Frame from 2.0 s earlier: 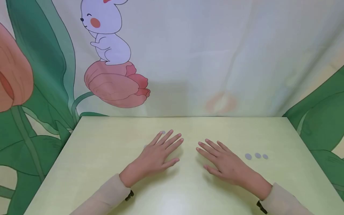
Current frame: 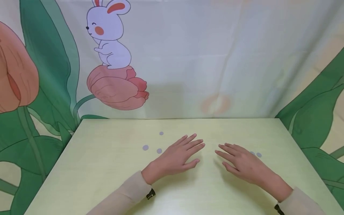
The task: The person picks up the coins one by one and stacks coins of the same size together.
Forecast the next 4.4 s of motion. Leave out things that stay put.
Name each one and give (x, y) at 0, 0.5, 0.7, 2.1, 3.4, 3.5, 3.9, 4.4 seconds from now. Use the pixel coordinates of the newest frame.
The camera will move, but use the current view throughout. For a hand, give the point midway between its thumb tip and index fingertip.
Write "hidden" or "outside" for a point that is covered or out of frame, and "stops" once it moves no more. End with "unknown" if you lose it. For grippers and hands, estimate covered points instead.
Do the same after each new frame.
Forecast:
right hand: (211, 152) (217, 151) (220, 151) (236, 150) stops

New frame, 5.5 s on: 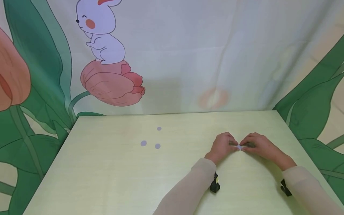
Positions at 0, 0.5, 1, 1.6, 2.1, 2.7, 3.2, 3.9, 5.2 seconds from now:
large silver coin: (240, 147) (238, 148) (237, 147) (236, 147) (234, 147) (228, 145) (225, 144) (220, 142) (215, 142)
left hand: (227, 142) (225, 142) (224, 142) (224, 142) (223, 143) (216, 140) (214, 139) (209, 138) (206, 138)
right hand: (230, 143) (229, 143) (228, 144) (227, 143) (225, 143) (220, 142) (218, 141) (214, 139) (210, 139)

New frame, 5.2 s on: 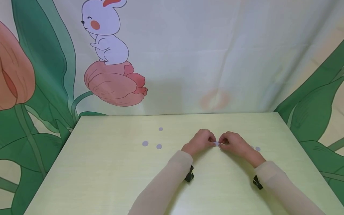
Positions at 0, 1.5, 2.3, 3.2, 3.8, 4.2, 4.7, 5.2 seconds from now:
large silver coin: (217, 143) (210, 143) (207, 143) (198, 145) (194, 146) stops
left hand: (207, 139) (201, 139) (198, 139) (190, 141) (186, 142) stops
right hand: (211, 140) (204, 139) (201, 139) (194, 141) (190, 142) stops

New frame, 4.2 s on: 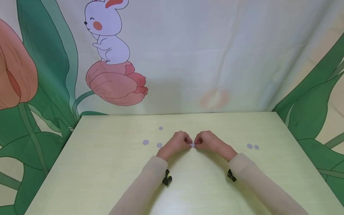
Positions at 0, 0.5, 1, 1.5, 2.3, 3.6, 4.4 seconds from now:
left hand: (185, 141) (186, 141) (185, 141) (185, 141) (185, 141) (178, 140) (154, 138)

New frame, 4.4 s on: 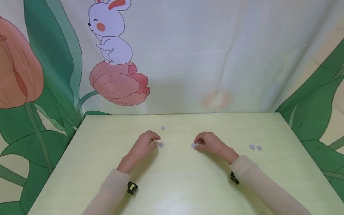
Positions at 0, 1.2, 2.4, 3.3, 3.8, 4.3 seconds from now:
left hand: (156, 137) (146, 138) stops

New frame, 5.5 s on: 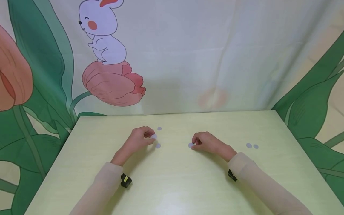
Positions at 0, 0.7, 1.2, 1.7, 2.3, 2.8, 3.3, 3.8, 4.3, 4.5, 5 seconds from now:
large silver coin: (154, 137) (162, 136) (166, 137) (168, 137) (170, 138) (176, 136) (179, 137) (183, 137) (186, 138) stops
left hand: (153, 134) (160, 133) (164, 134) (166, 135) (168, 135) (173, 134) (176, 135) (179, 135) (181, 136) stops

